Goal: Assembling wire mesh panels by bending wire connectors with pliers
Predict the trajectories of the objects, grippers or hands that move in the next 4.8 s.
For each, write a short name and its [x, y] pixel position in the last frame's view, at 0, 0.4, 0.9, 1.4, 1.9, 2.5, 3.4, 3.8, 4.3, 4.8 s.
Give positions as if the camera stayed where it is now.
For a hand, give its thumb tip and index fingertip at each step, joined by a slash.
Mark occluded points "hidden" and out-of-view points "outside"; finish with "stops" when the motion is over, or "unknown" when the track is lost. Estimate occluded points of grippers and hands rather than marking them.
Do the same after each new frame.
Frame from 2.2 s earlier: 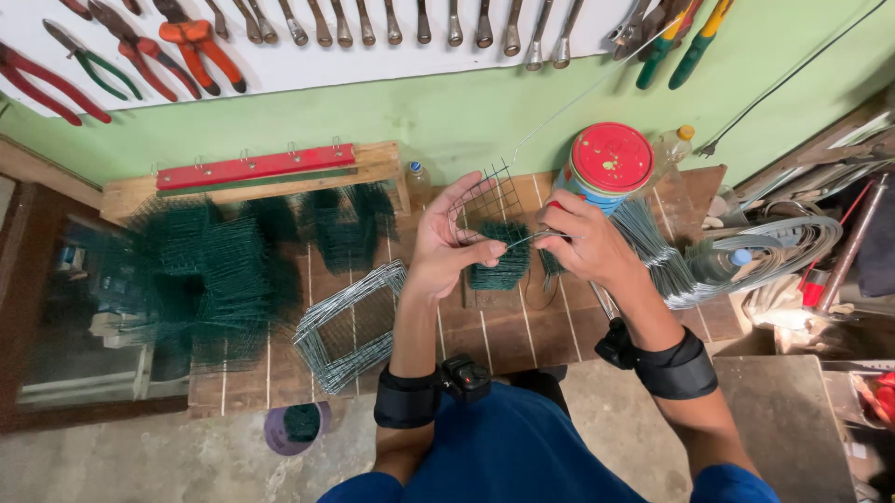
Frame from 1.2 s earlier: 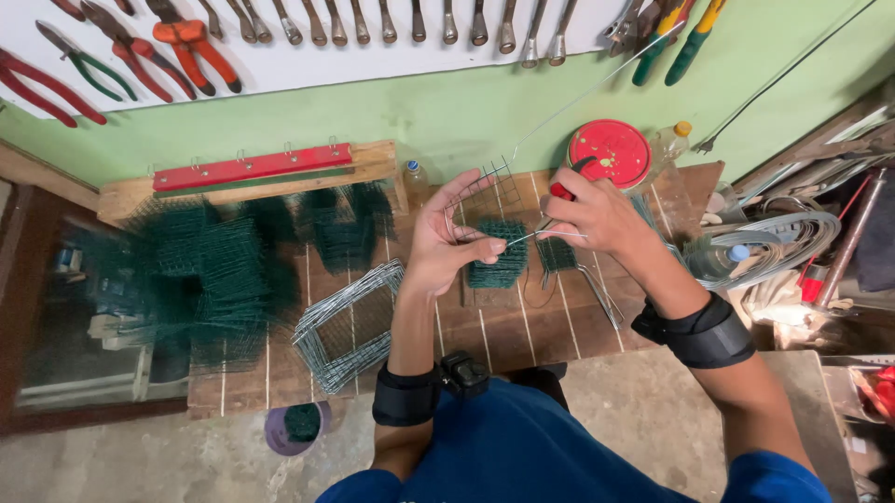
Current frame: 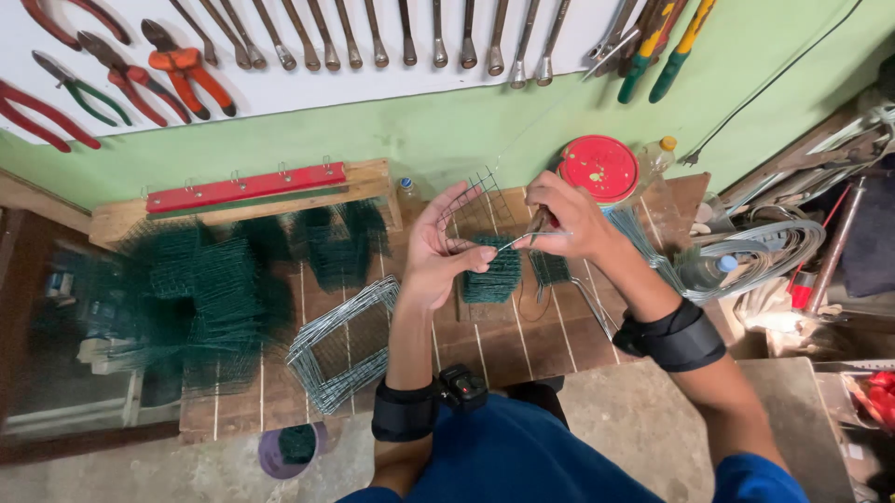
wire mesh panel with bent wire frame: [475, 207] [472, 203] [485, 209] [471, 187] [495, 199] [506, 202] [516, 203] [519, 204] [513, 201] [494, 193]
red-handled pliers: [540, 219] [545, 238] [548, 181] [556, 207] [557, 217] [564, 219] [574, 221] [577, 224] [582, 219] [548, 251]
left hand: [486, 253]/[462, 184] [489, 240]/[453, 182] [459, 221]/[458, 209] [478, 225]/[445, 201] [499, 234]/[486, 215] [504, 234]/[500, 208] [512, 237]/[507, 207] [512, 238]/[507, 209] [507, 232]/[499, 203] [490, 227]/[483, 198]
right hand: [517, 249]/[530, 204] [517, 224]/[515, 220] [524, 188]/[527, 191] [527, 202]/[535, 183] [536, 203]/[529, 193] [553, 198]/[542, 190] [567, 197]/[552, 190] [572, 200]/[556, 194] [564, 204]/[569, 184] [522, 244]/[517, 222]

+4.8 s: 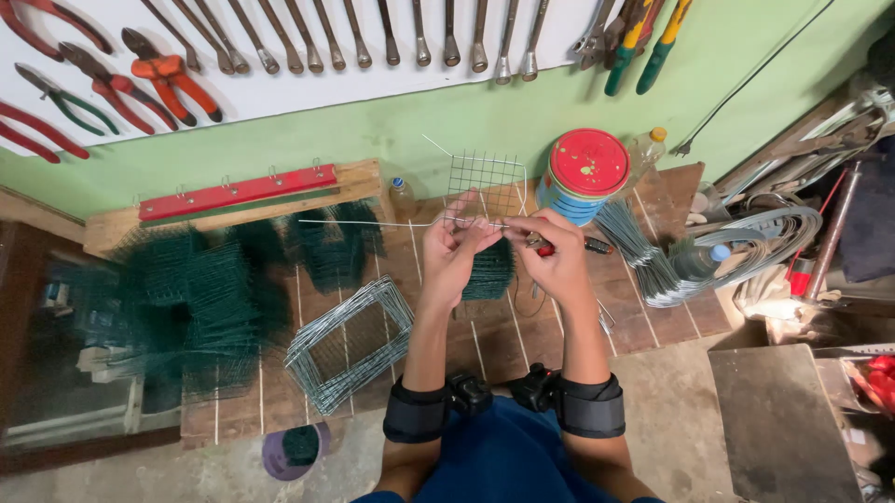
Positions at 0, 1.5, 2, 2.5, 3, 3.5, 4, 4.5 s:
wire mesh panel with bent wire frame: [485, 189] [504, 188] [490, 185] [484, 188] [478, 189] [475, 190] [473, 187] [464, 186]
red-handled pliers: [541, 246] [560, 236] [538, 230] [534, 231] [530, 228] [525, 225] [526, 224] [518, 229]
left hand: [483, 223]/[475, 194] [508, 227]/[501, 197] [490, 220]/[484, 194] [481, 221]/[477, 197] [475, 220]/[473, 203] [475, 218]/[465, 195] [474, 218]/[467, 198] [465, 217]/[458, 196]
right hand: [515, 239]/[509, 218] [531, 232]/[538, 226] [513, 225]/[512, 222] [503, 227]/[501, 224] [501, 225]/[509, 222] [495, 222]/[499, 217] [501, 224]/[505, 216] [489, 224]/[490, 223]

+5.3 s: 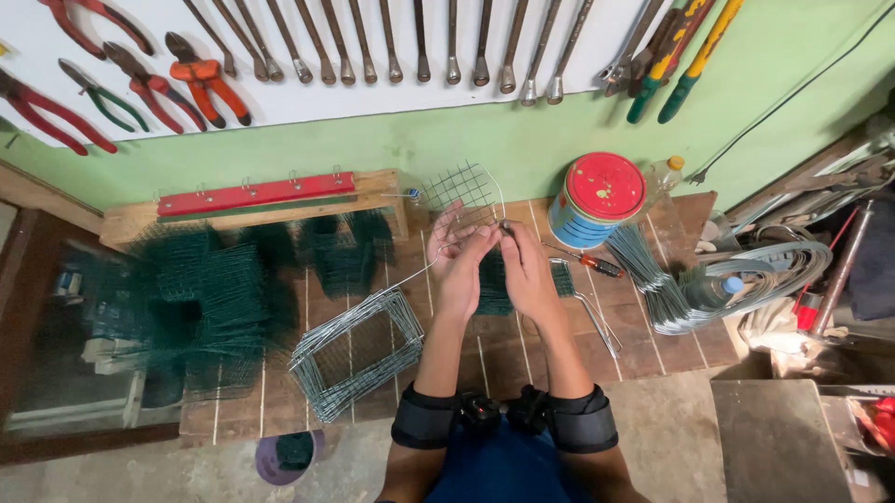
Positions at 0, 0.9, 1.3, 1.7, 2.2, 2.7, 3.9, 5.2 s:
wire mesh panel with bent wire frame: [463, 197] [465, 204] [463, 203] [475, 202] [493, 204] [498, 212] [476, 200] [501, 222]
red-handled pliers: [509, 238] [504, 245] [501, 243] [517, 241] [542, 234] [549, 226] [518, 269] [525, 279]
left hand: [483, 232]/[460, 203] [482, 238]/[467, 211] [482, 236]/[463, 207] [495, 236]/[475, 205] [503, 238]/[487, 206] [504, 242]/[491, 210] [496, 231]/[476, 209] [511, 244]/[499, 234]
right hand: [508, 238]/[504, 223] [499, 241]/[495, 235] [496, 240]/[492, 236] [510, 238]/[512, 239] [520, 240]/[530, 232] [520, 246]/[533, 225] [525, 246]/[507, 265] [541, 246]/[517, 271]

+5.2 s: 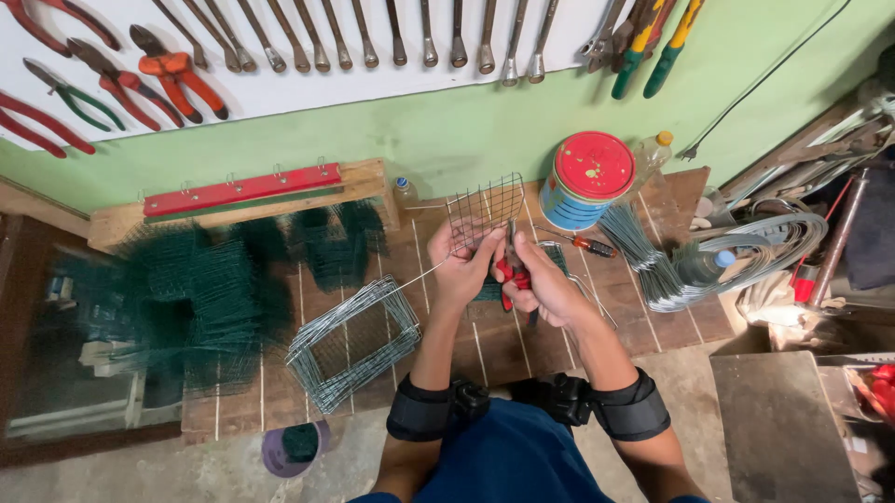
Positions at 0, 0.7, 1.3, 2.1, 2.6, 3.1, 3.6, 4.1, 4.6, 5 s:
wire mesh panel with bent wire frame: [484, 211] [484, 214] [482, 202] [479, 198] [480, 206] [488, 198] [499, 202] [504, 209] [504, 209] [482, 199]
red-handled pliers: [510, 267] [512, 270] [514, 270] [509, 257] [521, 239] [529, 239] [559, 224] [572, 211] [568, 209] [526, 234]
left hand: [496, 233]/[484, 224] [495, 234]/[483, 227] [499, 231]/[486, 222] [498, 236]/[477, 220] [504, 241]/[478, 226] [511, 241]/[485, 221] [513, 241]/[491, 216] [515, 244]/[497, 217] [513, 241]/[497, 218] [504, 233]/[484, 218]
right hand: [524, 233]/[502, 260] [524, 234]/[508, 262] [527, 233]/[512, 260] [516, 241]/[507, 262] [523, 239]/[514, 237] [527, 236]/[523, 235] [532, 236]/[544, 224] [541, 251]/[560, 219] [540, 244]/[560, 220] [523, 236]/[522, 237]

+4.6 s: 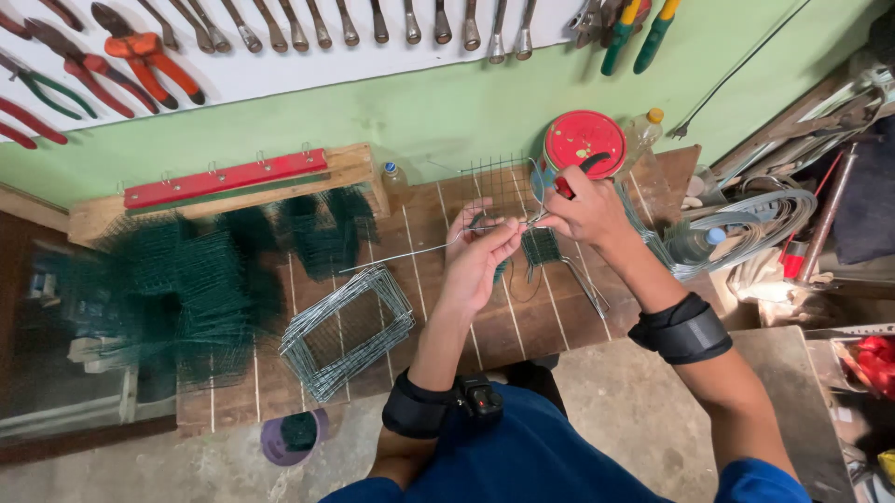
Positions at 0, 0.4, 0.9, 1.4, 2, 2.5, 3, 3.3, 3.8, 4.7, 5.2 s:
wire mesh panel with bent wire frame: [498, 191] [475, 181] [466, 189] [468, 179] [482, 182] [491, 185] [482, 182] [467, 175] [487, 185] [489, 169] [487, 171]
red-handled pliers: [562, 190] [520, 216] [504, 217] [516, 212] [533, 209] [547, 195] [539, 193] [529, 201] [558, 191] [547, 226] [540, 222]
left hand: [508, 224]/[491, 201] [499, 216]/[478, 201] [491, 217]/[468, 211] [488, 220]/[465, 200] [494, 222]/[473, 195] [497, 225]/[482, 197] [489, 221]/[471, 196] [479, 215]/[460, 187] [486, 219]/[459, 184] [494, 214]/[479, 190] [497, 214]/[483, 189]
right hand: [535, 226]/[554, 202] [518, 219]/[517, 219] [505, 219]/[492, 226] [501, 214]/[521, 208] [517, 223]/[536, 212] [521, 228]/[538, 208] [506, 225]/[532, 204] [500, 216]/[525, 188] [532, 187]/[527, 183] [519, 228]/[517, 207] [528, 230]/[516, 210]

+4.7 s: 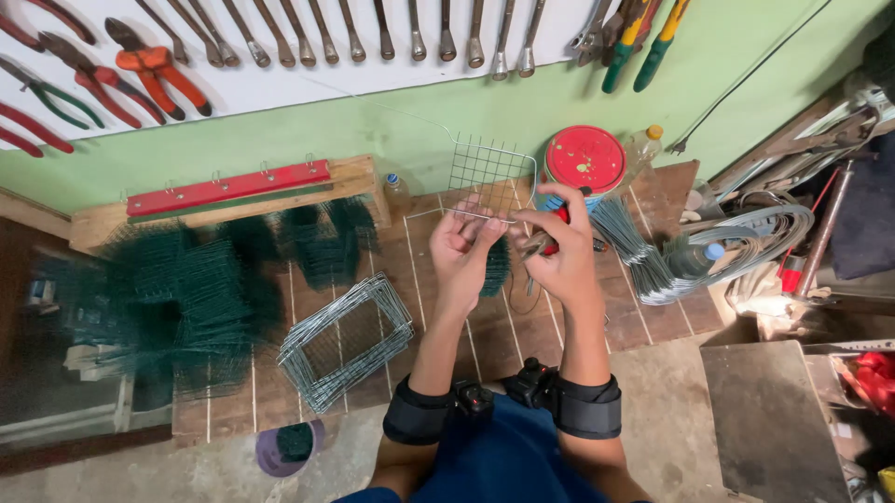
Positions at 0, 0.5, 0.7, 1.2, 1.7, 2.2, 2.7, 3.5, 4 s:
wire mesh panel with bent wire frame: [491, 177] [488, 179] [488, 177] [496, 178] [493, 182] [494, 201] [491, 200] [449, 188] [458, 206]
red-handled pliers: [548, 235] [541, 231] [540, 229] [547, 240] [545, 247] [546, 231] [538, 226] [489, 238] [488, 246]
left hand: [495, 222]/[480, 198] [498, 222]/[484, 197] [496, 220]/[484, 192] [504, 225]/[499, 205] [510, 227]/[501, 211] [508, 231]/[505, 219] [502, 234]/[492, 220] [474, 216]/[456, 207] [476, 223]/[460, 223]
right hand: [520, 236]/[518, 215] [529, 239]/[517, 219] [518, 233]/[515, 218] [511, 231]/[538, 214] [524, 225]/[527, 228] [525, 221]/[529, 224] [519, 223]/[524, 225] [495, 231]/[490, 245] [495, 230]/[491, 256]

